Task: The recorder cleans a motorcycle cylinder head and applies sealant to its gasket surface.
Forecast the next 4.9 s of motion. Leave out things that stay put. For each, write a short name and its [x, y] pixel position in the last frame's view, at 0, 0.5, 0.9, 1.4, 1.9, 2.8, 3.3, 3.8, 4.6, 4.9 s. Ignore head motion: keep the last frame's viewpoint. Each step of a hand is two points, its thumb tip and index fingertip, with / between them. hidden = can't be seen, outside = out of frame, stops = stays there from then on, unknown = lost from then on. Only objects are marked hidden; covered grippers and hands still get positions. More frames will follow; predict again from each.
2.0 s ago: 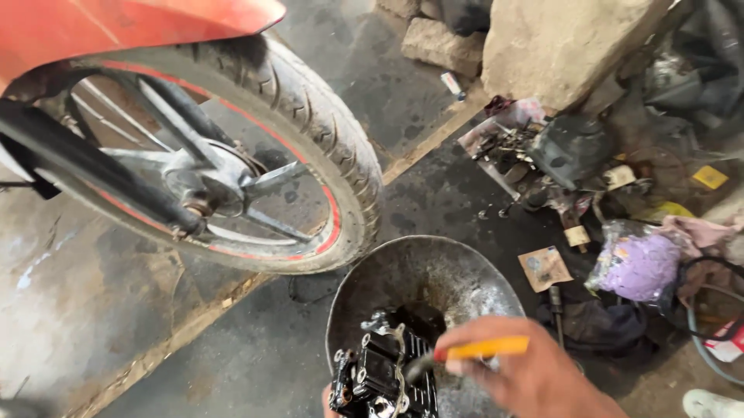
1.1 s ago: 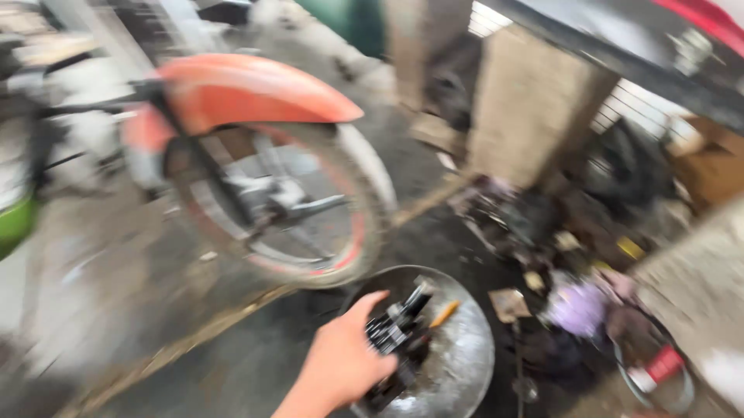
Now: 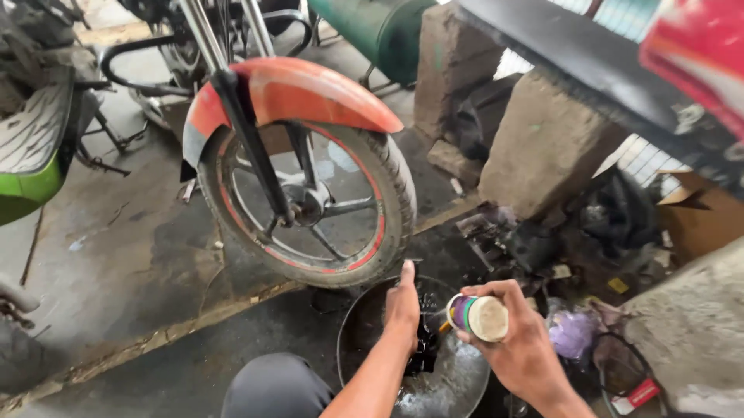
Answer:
black motorcycle cylinder head: [423, 337] [428, 327] [426, 318] [419, 323] [415, 320] [414, 318] [417, 317] [415, 324] [425, 324] [424, 328]
white squeeze bottle with purple label: [477, 317] [471, 301] [481, 287] [479, 282] [481, 284] [467, 288] [469, 289] [464, 299] [470, 284] [482, 273]
left hand: [405, 263]/[408, 288] [415, 260]/[415, 288] [434, 278]/[409, 282] [427, 296]/[409, 290] [418, 308]/[400, 279] [406, 296]/[405, 285] [412, 294]/[409, 286] [409, 294]/[387, 281] [419, 303]/[416, 281] [426, 319]/[422, 278]
right hand: [457, 327]/[480, 289] [455, 314]/[467, 282] [462, 299]/[484, 273] [472, 291]/[498, 268] [482, 302]/[482, 264] [468, 304]/[473, 268] [476, 304]/[473, 274] [481, 313]/[466, 286] [478, 298]/[479, 271] [482, 287]/[491, 256]

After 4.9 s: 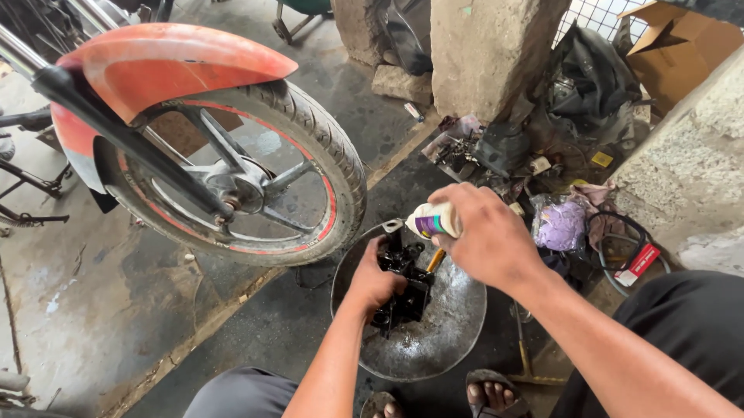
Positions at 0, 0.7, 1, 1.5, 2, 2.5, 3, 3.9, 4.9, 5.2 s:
black motorcycle cylinder head: [405, 290] [400, 293] [395, 289] [394, 284] [392, 282] [386, 257] [381, 243] [375, 240] [400, 268] [399, 279]
white squeeze bottle with purple label: [434, 222] [421, 236] [422, 238] [419, 236] [422, 243] [419, 237] [427, 237] [443, 223] [432, 215] [431, 221]
left hand: [402, 282]/[388, 237] [387, 262]/[366, 259] [382, 262]/[347, 265] [382, 262]/[374, 260] [377, 260]/[357, 255] [367, 250]/[345, 240] [356, 246]/[348, 250] [346, 245]/[335, 244] [376, 255]/[365, 220] [380, 261]/[358, 229]
right hand: [438, 237]/[437, 198] [412, 250]/[423, 213] [411, 253]/[425, 220] [412, 249]/[427, 215] [416, 256]/[427, 222] [412, 250]/[427, 217] [416, 251]/[431, 220] [433, 236]/[453, 203] [424, 225]/[445, 194] [420, 230]/[440, 201]

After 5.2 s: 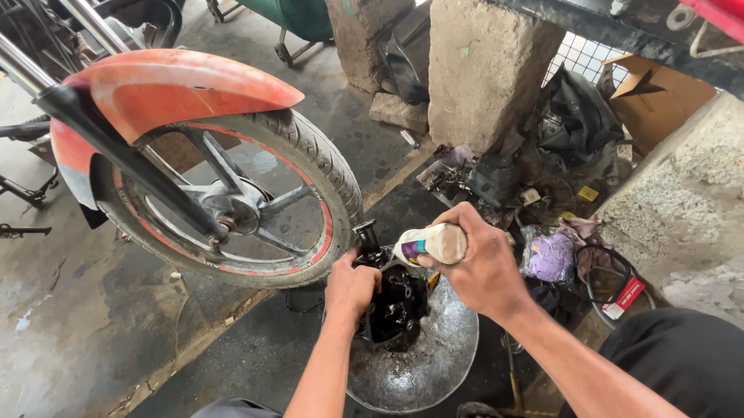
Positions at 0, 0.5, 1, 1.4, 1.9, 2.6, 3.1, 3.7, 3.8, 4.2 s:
black motorcycle cylinder head: [393, 302] [398, 298] [406, 303] [400, 299] [403, 297] [401, 295] [397, 304] [387, 301] [383, 300] [372, 277]
white squeeze bottle with purple label: [429, 246] [440, 228] [447, 224] [452, 224] [447, 227] [447, 225] [415, 247] [427, 234] [433, 232] [442, 229]
left hand: [375, 283]/[355, 250] [387, 301]/[384, 245] [388, 316]/[402, 241] [384, 313]/[400, 239] [383, 315]/[405, 244] [384, 310]/[397, 239] [382, 294]/[366, 250] [357, 287]/[359, 267] [354, 286]/[357, 269] [340, 276]/[339, 280]
right hand: [419, 255]/[439, 228] [428, 239]/[455, 211] [439, 227]/[464, 204] [441, 229]/[465, 206] [437, 233]/[460, 206] [437, 228]/[464, 206] [405, 255]/[426, 226] [419, 236]/[436, 217] [424, 232]/[442, 214] [442, 228]/[451, 202]

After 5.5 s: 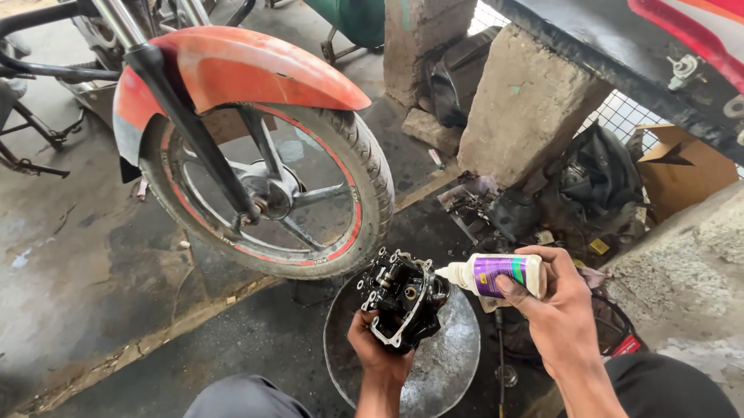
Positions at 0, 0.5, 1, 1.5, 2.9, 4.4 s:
black motorcycle cylinder head: [401, 300] [402, 296] [405, 295] [398, 287] [388, 312] [389, 316]
white squeeze bottle with purple label: [494, 275] [493, 286] [494, 284] [474, 274] [429, 291] [426, 289]
left hand: [373, 308]/[389, 285] [370, 300]/[391, 280] [366, 299]/[391, 277] [357, 288]/[367, 279] [368, 299]/[383, 306] [377, 299]/[385, 318]
right hand: [501, 281]/[516, 256] [490, 294]/[508, 265] [502, 294]/[513, 262] [472, 284]/[484, 255] [421, 301]/[433, 273] [417, 296]/[431, 272]

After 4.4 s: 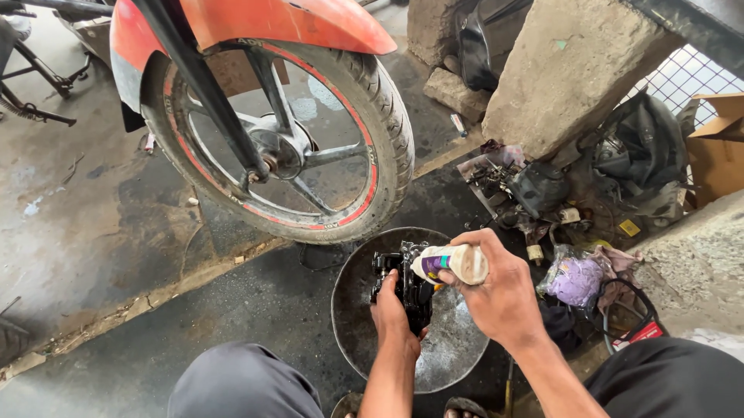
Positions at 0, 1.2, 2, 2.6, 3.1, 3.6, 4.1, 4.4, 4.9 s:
black motorcycle cylinder head: [405, 288] [409, 267] [418, 268] [417, 267] [418, 271] [425, 276] [420, 274] [402, 265] [387, 264]
white squeeze bottle with purple label: [449, 265] [482, 243] [473, 244] [485, 248] [493, 245] [486, 252] [493, 259] [481, 263] [458, 265]
left hand: [393, 270]/[399, 289] [377, 275]/[428, 260] [390, 282]/[444, 266] [384, 275]/[435, 257] [381, 273]/[424, 256] [394, 279]/[452, 264] [390, 282]/[443, 264] [373, 282]/[415, 259] [361, 281]/[399, 256]
right hand: [439, 271]/[456, 246] [472, 245]/[497, 224] [462, 247]/[486, 225] [476, 254]/[496, 223] [484, 250]/[511, 219] [481, 255]/[502, 229] [477, 267]/[499, 238] [467, 269]/[489, 241] [453, 266]/[470, 244]

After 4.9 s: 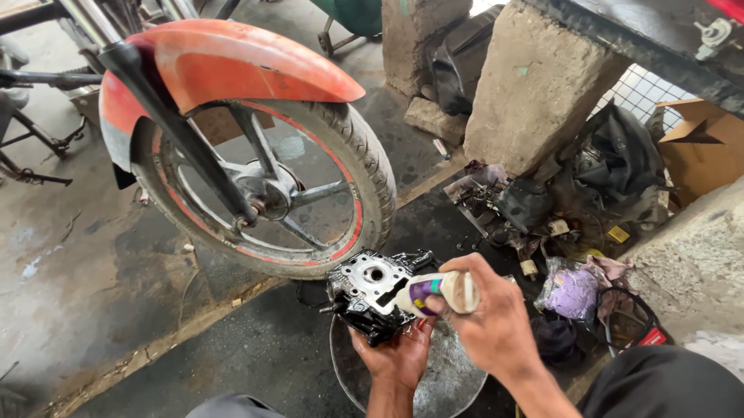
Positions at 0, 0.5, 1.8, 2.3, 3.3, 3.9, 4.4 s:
black motorcycle cylinder head: [374, 297] [363, 306] [359, 310] [386, 306] [400, 296] [401, 305] [411, 308]
white squeeze bottle with purple label: [436, 295] [431, 313] [429, 307] [454, 275] [453, 269] [439, 269] [464, 263]
left hand: [350, 318]/[386, 288] [344, 318]/[374, 285] [347, 315]/[379, 299] [354, 309]/[393, 302] [368, 313]/[410, 287] [371, 327]/[413, 301] [376, 323]/[422, 301]
right hand: [431, 297]/[445, 273] [423, 319]/[437, 294] [423, 312]/[441, 286] [447, 278]/[469, 258] [444, 271]/[464, 250] [429, 270]/[453, 255] [455, 260]/[474, 249]

